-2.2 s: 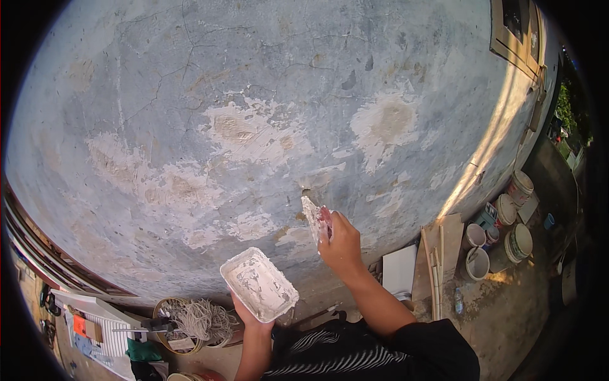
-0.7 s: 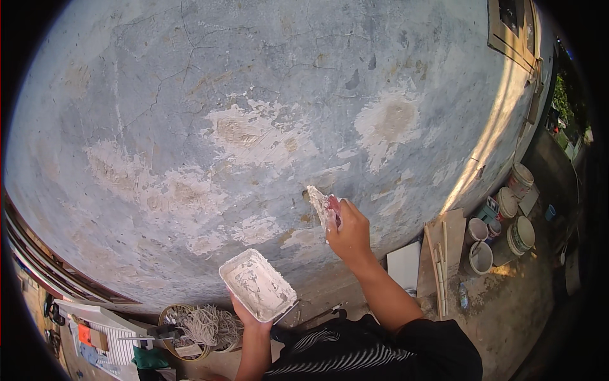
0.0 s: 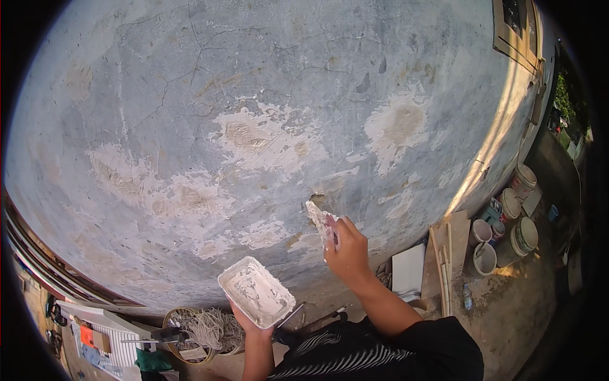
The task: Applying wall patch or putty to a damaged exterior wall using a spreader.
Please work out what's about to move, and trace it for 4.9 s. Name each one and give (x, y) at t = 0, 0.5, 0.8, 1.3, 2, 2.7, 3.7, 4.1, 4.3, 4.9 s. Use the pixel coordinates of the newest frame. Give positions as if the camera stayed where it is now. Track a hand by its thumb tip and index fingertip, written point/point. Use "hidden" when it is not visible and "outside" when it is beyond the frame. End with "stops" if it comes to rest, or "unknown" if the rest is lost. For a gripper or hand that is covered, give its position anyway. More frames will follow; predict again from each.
red putty-covered spreader: (323, 225) (323, 222) (324, 222) (317, 224) (330, 213) (326, 219) (324, 218) (322, 219) (326, 225) (327, 225)

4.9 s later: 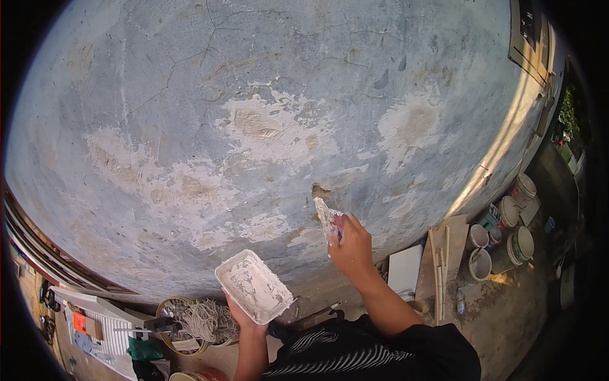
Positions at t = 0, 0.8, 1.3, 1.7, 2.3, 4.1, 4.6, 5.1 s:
red putty-covered spreader: (330, 221) (329, 218) (328, 218) (325, 219) (327, 221) (342, 213) (329, 223) (332, 221)
right hand: (332, 235)/(337, 224) (329, 228)/(333, 222) (329, 229)/(334, 220) (328, 230)/(334, 221) (328, 229)/(333, 221) (344, 219)/(350, 211) (331, 233)/(333, 224) (336, 230)/(339, 222)

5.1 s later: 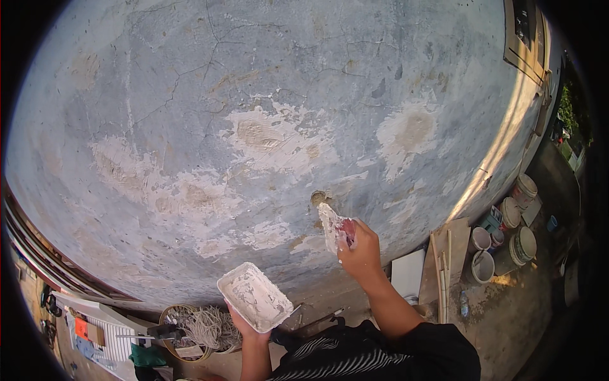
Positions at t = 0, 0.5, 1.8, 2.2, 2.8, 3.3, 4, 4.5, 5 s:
red putty-covered spreader: (335, 228) (333, 224) (323, 224) (326, 215) (340, 221) (338, 212) (328, 218) (330, 212) (330, 210)
right hand: (339, 237)/(342, 229) (336, 232)/(338, 224) (328, 235)/(330, 225) (327, 231)/(330, 219) (345, 229)/(347, 221) (344, 221)/(345, 212) (333, 229)/(336, 220) (332, 228)/(338, 219) (332, 225)/(337, 213)

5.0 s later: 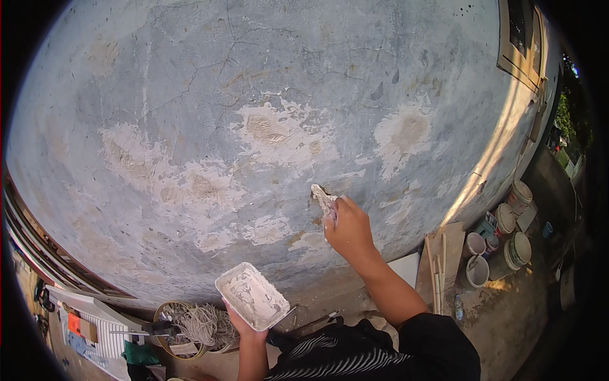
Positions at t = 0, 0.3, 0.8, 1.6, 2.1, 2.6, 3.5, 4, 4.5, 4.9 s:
red putty-covered spreader: (325, 205) (330, 200) (330, 200) (326, 205) (332, 204) (333, 198) (338, 206) (342, 209) (338, 205) (332, 207)
right hand: (328, 220)/(332, 208) (333, 216)/(337, 205) (334, 214)/(338, 204) (329, 216)/(334, 207) (336, 213)/(337, 203) (335, 208)/(340, 200) (341, 213)/(345, 205) (347, 215)/(349, 209) (340, 217)/(343, 209) (337, 217)/(340, 209)

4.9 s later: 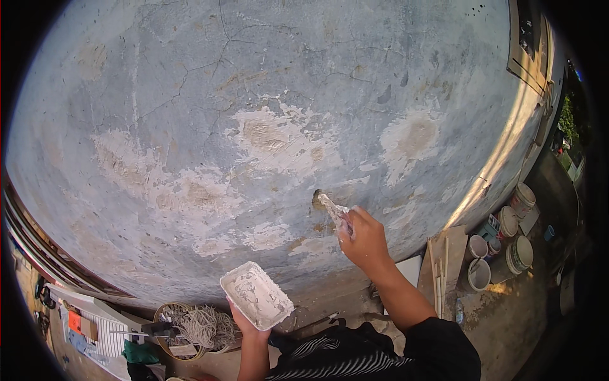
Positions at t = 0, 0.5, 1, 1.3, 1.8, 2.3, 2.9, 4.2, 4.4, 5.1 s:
white rectangular putty tub: (256, 295) (255, 298) (253, 299) (254, 298) (254, 298) (254, 298) hidden (264, 304) stops
red putty-covered spreader: (337, 215) (334, 214) (338, 216) (336, 223) (335, 223) (338, 223) (343, 226) (334, 230) (335, 231) (356, 225)
right hand: (342, 226)/(346, 217) (336, 228)/(340, 220) (342, 226)/(345, 219) (342, 229)/(343, 223) (342, 224)/(341, 218) (346, 226)/(348, 223) (349, 226)/(347, 225) (343, 222)/(335, 219) (341, 223)/(334, 220) (358, 233)/(356, 230)

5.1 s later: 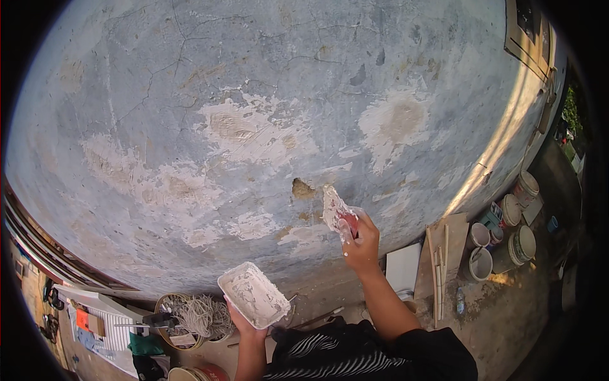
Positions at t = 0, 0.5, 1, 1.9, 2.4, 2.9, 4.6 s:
white rectangular putty tub: (253, 295) (237, 279) (232, 278) (226, 278) (213, 289) (209, 295) (214, 283)
red putty-covered spreader: (340, 214) (303, 205) (302, 206) (296, 201) (314, 232) (337, 208) (268, 212)
left hand: (227, 291)/(243, 276) (213, 272)/(231, 259) unknown
right hand: (341, 222)/(339, 219) (292, 226)/(297, 204) (290, 222)/(295, 210) (280, 225)/(286, 216) (315, 240)/(315, 227) (333, 215)/(335, 210) (268, 238)/(268, 220)

